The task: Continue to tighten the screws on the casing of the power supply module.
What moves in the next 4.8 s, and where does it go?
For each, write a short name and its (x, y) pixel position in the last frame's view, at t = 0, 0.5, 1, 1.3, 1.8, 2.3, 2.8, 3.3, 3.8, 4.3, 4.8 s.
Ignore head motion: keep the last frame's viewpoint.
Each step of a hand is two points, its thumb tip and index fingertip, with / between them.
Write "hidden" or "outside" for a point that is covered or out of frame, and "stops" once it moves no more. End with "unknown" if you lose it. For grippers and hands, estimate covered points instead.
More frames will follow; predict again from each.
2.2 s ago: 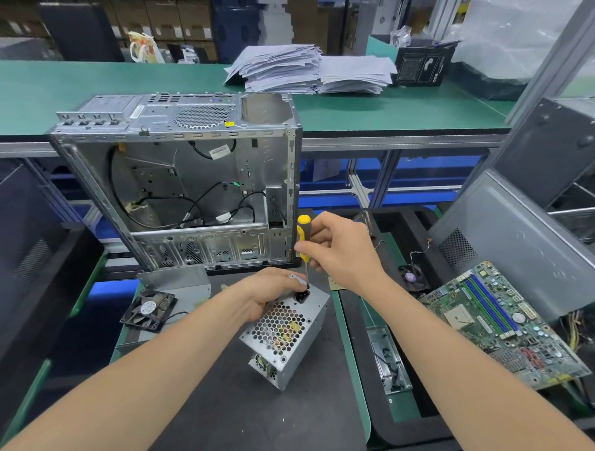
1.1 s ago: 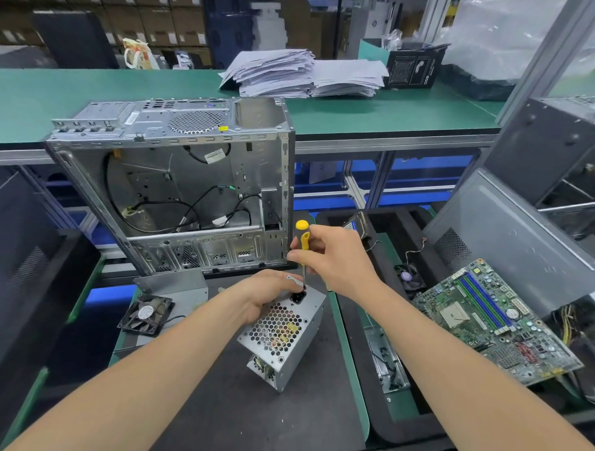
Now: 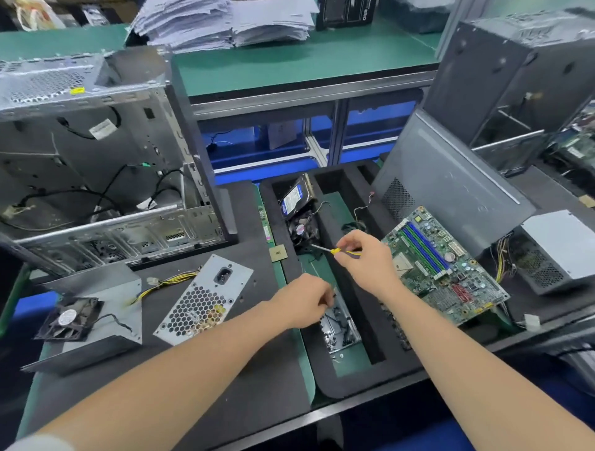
yellow and gray screwdriver: (338, 251) (359, 263) (368, 259) (357, 237) (292, 180) (216, 170) (212, 173) (217, 168) (224, 180) (219, 216) (214, 226)
metal power supply module: (206, 303) (206, 303) (206, 303) (206, 303) (206, 303) (206, 303) (206, 303) (206, 303) (206, 303) (213, 313) (218, 312)
left hand: (318, 302)/(328, 305) (323, 314)/(324, 314) (321, 322)/(326, 317) (336, 281)/(341, 278) (224, 200)/(231, 201) (168, 217)/(174, 216) (175, 222)/(174, 221) (179, 217)/(177, 216) (199, 246)/(204, 258) (212, 283)/(224, 281) (213, 284)/(223, 280)
right hand: (338, 256)/(339, 251) (361, 267)/(356, 258) (369, 261)/(365, 253) (360, 239)/(360, 234) (284, 184)/(296, 174) (208, 172)/(214, 163) (200, 178)/(215, 174) (205, 169)/(222, 173) (213, 178)/(226, 182) (207, 219)/(222, 218) (202, 230)/(213, 227)

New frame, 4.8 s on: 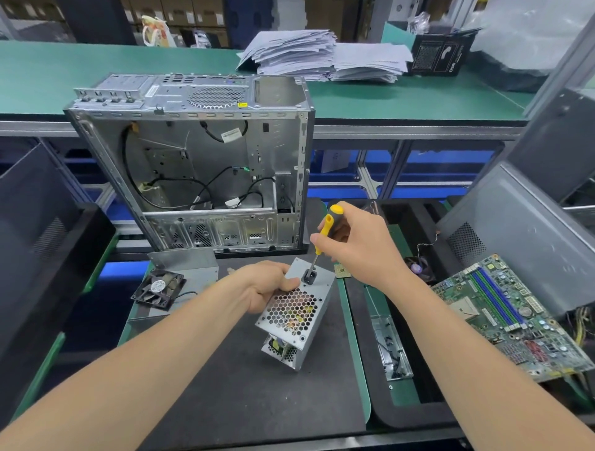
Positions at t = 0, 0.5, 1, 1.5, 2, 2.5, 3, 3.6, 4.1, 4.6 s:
yellow and gray screwdriver: (325, 232) (330, 231) (325, 235) (334, 230) (339, 227) (338, 227) (329, 232) (319, 240) (313, 244) (314, 244)
left hand: (295, 286)/(304, 283) (296, 287)/(301, 284) (298, 289)/(304, 284) (316, 279)/(315, 280) (308, 274)/(310, 282) (307, 275)/(307, 286) (306, 275)/(309, 285) (307, 277)/(310, 285) (309, 276)/(311, 286) (308, 286)/(316, 287)
right hand: (314, 234)/(324, 233) (319, 234)/(329, 233) (315, 238)/(326, 238) (324, 231)/(335, 231) (330, 229)/(341, 229) (329, 228)/(339, 229) (319, 235)/(330, 234) (306, 246)/(316, 239) (311, 247)/(298, 234) (290, 247)/(321, 238)

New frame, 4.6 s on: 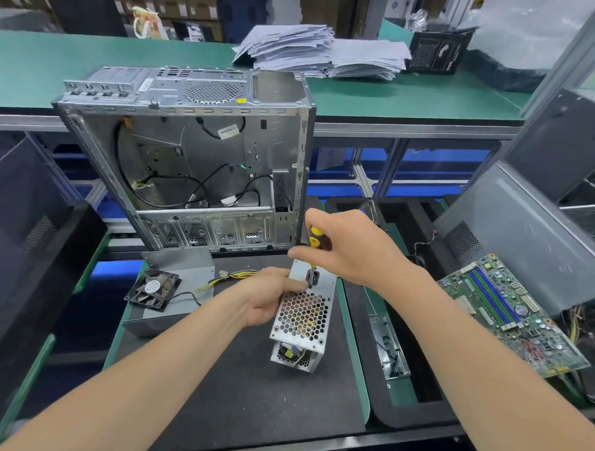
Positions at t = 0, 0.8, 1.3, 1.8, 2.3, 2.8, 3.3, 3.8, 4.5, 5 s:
yellow and gray screwdriver: (315, 245) (317, 246) (315, 243) (328, 229) (332, 225) (328, 228) (324, 229) (322, 233) (320, 234) (325, 228)
left hand: (307, 286)/(316, 288) (307, 288)/(316, 286) (307, 289)/(316, 285) (303, 285)/(310, 283) (311, 266)/(317, 263) stops
right hand: (291, 248)/(323, 238) (301, 243)/(292, 237) (306, 246)/(297, 238) (315, 223)/(320, 215) (321, 220)/(325, 213) (316, 225)/(320, 216) (311, 230)/(313, 219) (314, 237)/(308, 229) (320, 240)/(310, 235) (308, 229)/(310, 220)

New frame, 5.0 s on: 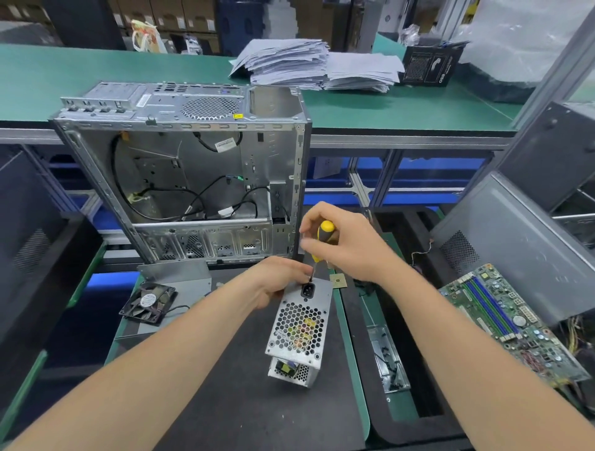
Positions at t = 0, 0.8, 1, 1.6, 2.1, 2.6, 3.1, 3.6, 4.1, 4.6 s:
yellow and gray screwdriver: (322, 242) (324, 239) (325, 245) (315, 253) (315, 257) (316, 259) (325, 263) (311, 259) (315, 261) (307, 260)
left hand: (306, 281)/(312, 273) (308, 279)/(311, 276) (304, 284)/(305, 292) (296, 300)/(301, 297) (297, 298)/(302, 297) (298, 299)/(301, 297) (303, 304)/(302, 295) (311, 288)/(314, 279) (294, 292)/(297, 271) (296, 301)/(303, 298)
right hand: (304, 243)/(306, 234) (316, 244)/(313, 240) (319, 250)/(316, 246) (307, 258)/(305, 253) (307, 264)/(303, 257) (292, 259)/(323, 258) (303, 261)/(306, 254) (292, 263)/(315, 248) (300, 269)/(297, 260) (301, 267)/(304, 256)

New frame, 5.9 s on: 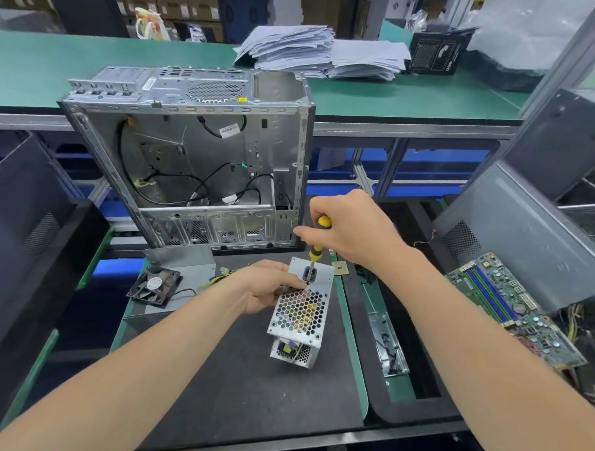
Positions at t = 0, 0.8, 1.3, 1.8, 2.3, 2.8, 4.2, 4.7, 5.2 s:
yellow and gray screwdriver: (318, 244) (315, 244) (312, 256) (310, 246) (308, 242) (361, 211) (320, 268) (329, 282) (330, 282)
metal power supply module: (300, 312) (301, 311) (301, 312) (301, 312) (300, 311) (291, 305) (279, 326) stops
left hand: (304, 288)/(305, 282) (304, 286)/(306, 281) (303, 286)/(304, 281) (304, 286)/(306, 282) (304, 287)/(305, 282) (307, 286)/(301, 275) (278, 295)/(271, 271) (275, 304)/(268, 285) (264, 302)/(267, 281)
right hand: (294, 228)/(325, 228) (307, 249)/(308, 245) (293, 225)/(316, 238) (300, 256)/(303, 247) (288, 238)/(307, 232) (351, 188)/(353, 186) (304, 278)/(308, 275) (299, 272)/(305, 273) (292, 268)/(301, 276)

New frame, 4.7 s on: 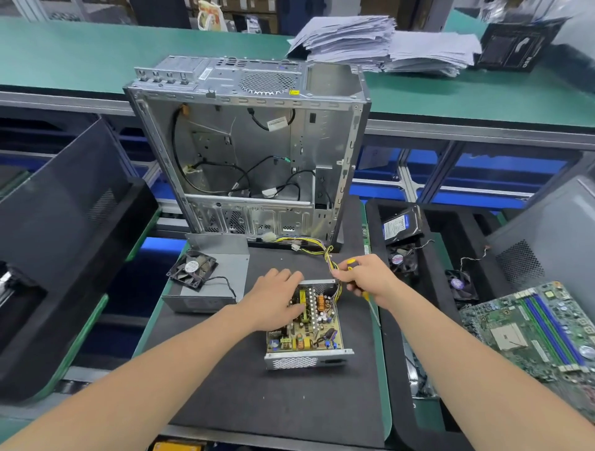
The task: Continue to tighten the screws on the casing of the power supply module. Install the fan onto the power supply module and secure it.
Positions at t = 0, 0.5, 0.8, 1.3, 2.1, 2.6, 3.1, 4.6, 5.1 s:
yellow and gray screwdriver: (363, 290) (364, 290) (376, 317) (348, 288) (349, 306) (344, 306) hidden hidden hidden
small black cooling fan with white label: (192, 269) (192, 269) (192, 269) (192, 269) (192, 269) (191, 269) (190, 269) (293, 327) (299, 336)
left hand: (304, 304)/(299, 284) (294, 300)/(298, 279) (285, 290)/(271, 282) (278, 296)/(273, 282) (300, 312)/(289, 269) (209, 249)/(216, 241) (190, 261)/(179, 256) (273, 321)/(279, 309) (281, 331)/(283, 333)
right hand: (332, 274)/(338, 276) (325, 270)/(333, 279) (336, 311)/(343, 310) (329, 297)/(344, 301) (339, 276)/(350, 281) (336, 242)/(330, 237) (215, 267)/(213, 265) (304, 305)/(316, 309) (310, 333)/(324, 331)

